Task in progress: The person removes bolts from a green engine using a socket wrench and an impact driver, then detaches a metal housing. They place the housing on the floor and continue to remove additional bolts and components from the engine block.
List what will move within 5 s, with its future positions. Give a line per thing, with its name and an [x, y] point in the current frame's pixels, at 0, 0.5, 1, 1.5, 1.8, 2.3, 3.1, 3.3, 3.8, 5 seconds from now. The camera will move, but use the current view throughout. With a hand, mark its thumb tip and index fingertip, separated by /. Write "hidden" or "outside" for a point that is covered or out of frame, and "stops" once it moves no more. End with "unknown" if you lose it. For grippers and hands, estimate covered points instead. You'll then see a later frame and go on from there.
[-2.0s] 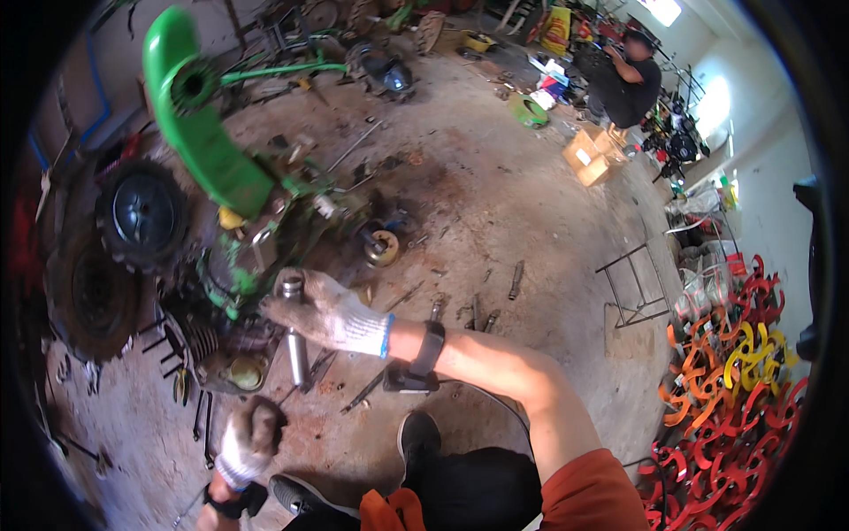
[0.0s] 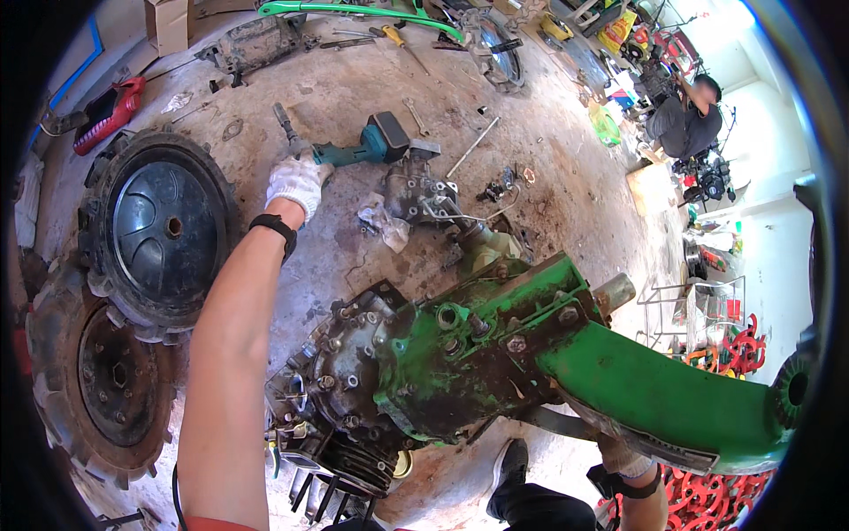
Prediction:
teal cordless impact driver: [353, 147] [329, 157] [290, 188] [302, 189] [209, 319] hidden outside outside outside [416, 485]
long silver deep socket: hidden hidden hidden hidden hidden hidden [471, 503] [483, 487] [463, 468] [424, 458]
long steel deep socket: [284, 122] [278, 118] [281, 120] [297, 142] [339, 200] outside [556, 444] [551, 435] [476, 451] hidden
left hand: [327, 170]/[309, 163] [301, 174]/[289, 157] [305, 185]/[306, 182] [317, 212]/[305, 180] [267, 369]/[254, 341] outside outside outside/[456, 510] outside [422, 507]/[406, 478]
right hand: [595, 424]/[595, 408] [595, 431]/[596, 409] [587, 425]/[588, 396] [562, 394]/[582, 351] [564, 418]/[611, 346] [480, 479]/[469, 450] [483, 449]/[451, 459] [502, 438]/[468, 436] [462, 497]/[446, 472] [434, 477]/[412, 460]

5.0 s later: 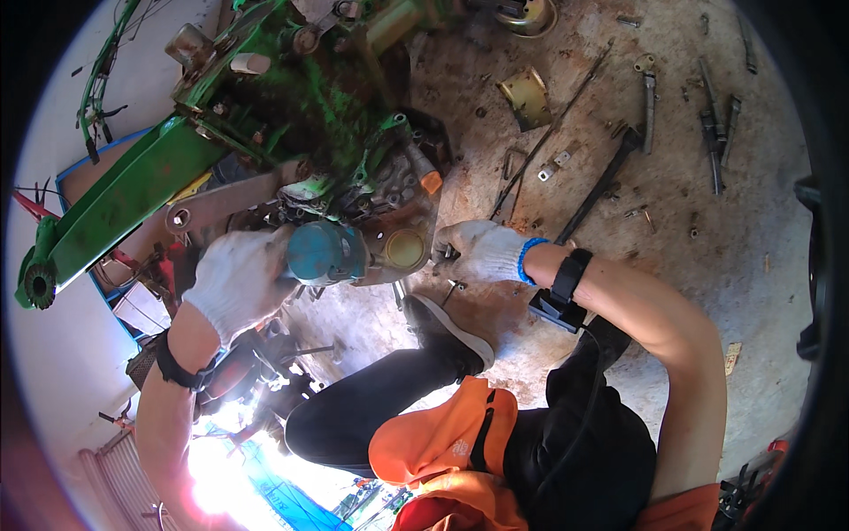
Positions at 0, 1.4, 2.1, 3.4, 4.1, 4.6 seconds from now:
teal cordless impact driver: [312, 259] [298, 277] [273, 343] [348, 295] [292, 347] [292, 347]
long silver deep socket: [444, 254] [396, 295] [387, 261] [420, 273] [340, 295] [298, 263]
long steel deep socket: hidden hidden hidden [394, 227] [287, 277] [268, 202]
left hand: [295, 278]/[285, 246] [318, 330]/[314, 312] [292, 371]/[286, 345] [372, 302]/[361, 296] [377, 350]/[396, 293] [294, 282]/[288, 228]
right hand: [441, 278]/[441, 256] [373, 277]/[363, 254] [381, 256]/[377, 239] [380, 209]/[395, 214] [271, 254]/[278, 258] [227, 154]/[235, 172]

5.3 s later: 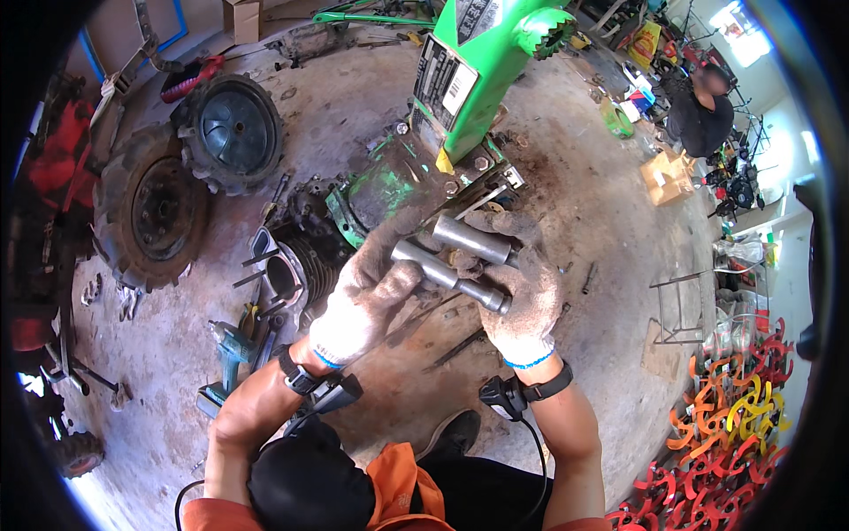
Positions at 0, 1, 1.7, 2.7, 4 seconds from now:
long silver deep socket: [447, 275] [417, 262] [416, 262] [428, 271] [387, 317]
long steel deep socket: [476, 240] [455, 247] [453, 243] [449, 231] [449, 258]
left hand: [417, 271]/[421, 215] [395, 261]/[404, 220] [390, 257]/[398, 227] [391, 268]/[397, 233] [366, 245]/[389, 240]
right hand: [531, 247]/[498, 228] [452, 274]/[452, 233] [452, 254]/[448, 227] [530, 224]/[458, 211] [447, 263]/[451, 241]

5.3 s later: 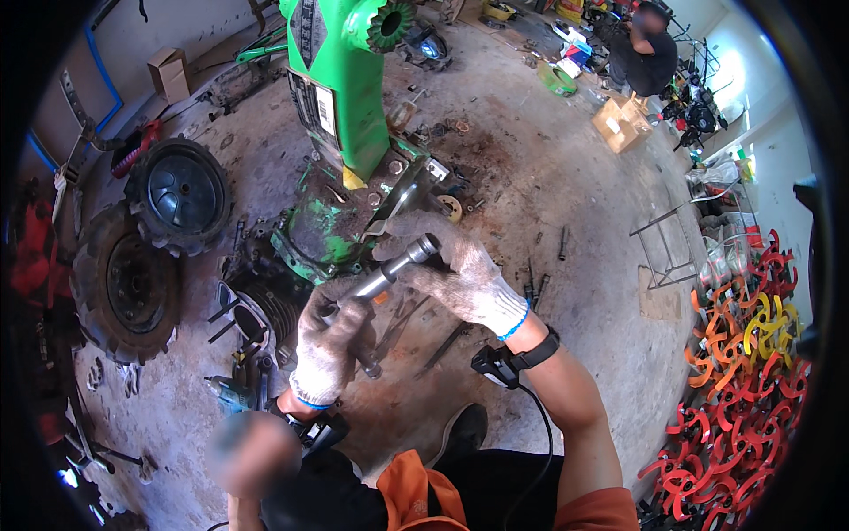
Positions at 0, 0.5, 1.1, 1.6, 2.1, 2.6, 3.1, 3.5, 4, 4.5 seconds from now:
long silver deep socket: [363, 358] [367, 372] [373, 375] [392, 317] [391, 363] [399, 392] [424, 406] [378, 383] [385, 411] [373, 378]
long steel deep socket: [394, 269] [394, 268] [411, 271] [609, 263] [532, 248] [511, 239] [519, 246] stops
left hand: [358, 302]/[361, 288] [343, 295]/[364, 308] [350, 300]/[371, 294] [409, 316]/[409, 302] [395, 347]/[386, 336] [392, 382]/[373, 369] [411, 398]/[396, 383] [361, 392]/[356, 375] [371, 423]/[386, 434] [365, 410]/[386, 409]
right hand: [402, 277]/[390, 229] [403, 280]/[389, 230] [418, 262]/[416, 223] [610, 262]/[611, 240] [534, 251]/[539, 249] [519, 252]/[520, 247] [421, 363]/[412, 373] [388, 401]/[387, 386] [399, 403]/[379, 394] [389, 386]/[376, 373]

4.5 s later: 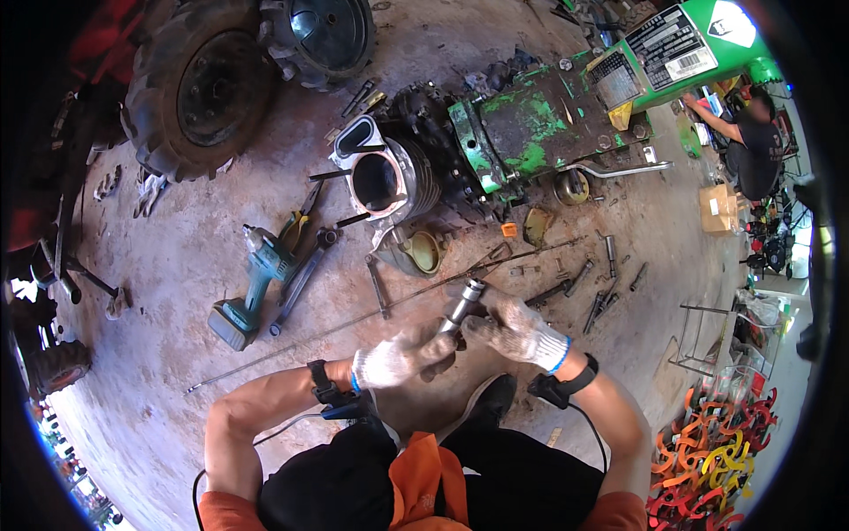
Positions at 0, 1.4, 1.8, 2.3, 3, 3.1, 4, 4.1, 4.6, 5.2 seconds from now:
long silver deep socket: [460, 309] [460, 270] [452, 277] [437, 327] [440, 326] [441, 327] [483, 312] [479, 318] [448, 327] [466, 269]
left hand: [446, 340]/[456, 348] [428, 342]/[434, 334] [434, 344]/[437, 337] [438, 333]/[433, 320] [427, 323]/[423, 320] [427, 327]/[422, 321] [444, 346]/[448, 316] [445, 351]/[448, 313] [439, 352]/[422, 339] [419, 323]/[407, 286]
right hand: [470, 324]/[460, 304] [450, 286]/[442, 276] [449, 283]/[445, 270] [441, 336]/[437, 309] [441, 339]/[457, 326] [444, 343]/[459, 328] [466, 336]/[453, 302] [461, 346]/[448, 310] [476, 342]/[460, 296] [461, 282]/[455, 261]

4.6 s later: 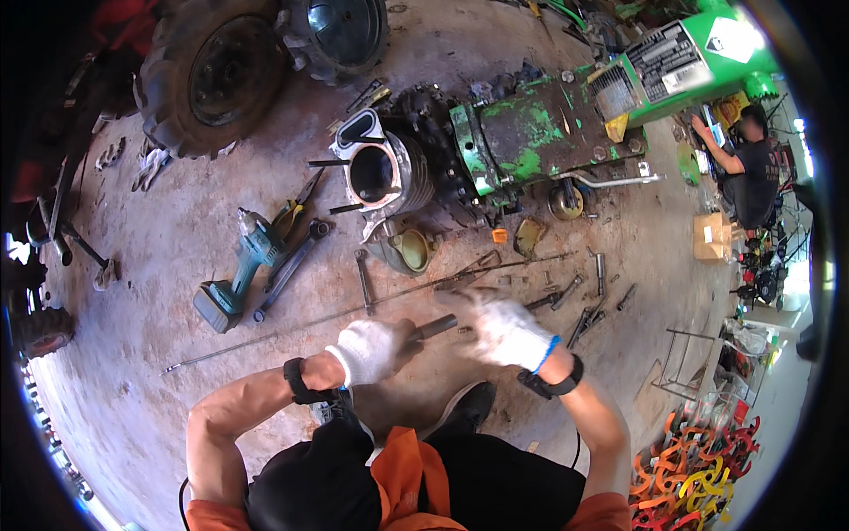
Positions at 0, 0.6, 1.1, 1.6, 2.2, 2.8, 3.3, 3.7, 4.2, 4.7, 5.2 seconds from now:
long silver deep socket: [431, 328] [454, 270] [434, 230] stops
slim dark socket extension: [365, 283] [365, 283] [365, 283] [365, 283] [365, 283] [365, 283] [362, 273] [358, 266] [356, 266] [356, 265] [356, 253]
left hand: [420, 352]/[405, 338] [402, 319]/[394, 282] [382, 322]/[379, 295] [379, 314]/[378, 292] [341, 295]/[339, 280] [355, 305]/[352, 288] [372, 310]/[368, 297] [360, 300]/[357, 290] [353, 301]/[353, 287] [351, 305]/[353, 285] [358, 279]/[353, 267]
right hand: [458, 345]/[446, 298] [448, 283]/[443, 262] [426, 243]/[423, 226] [414, 243]/[421, 230] [420, 252]/[424, 226] [416, 250]/[422, 232] [415, 251]/[424, 233] [413, 249]/[423, 233] [415, 253]/[425, 238] [406, 248]/[413, 242] [406, 245]/[412, 234]

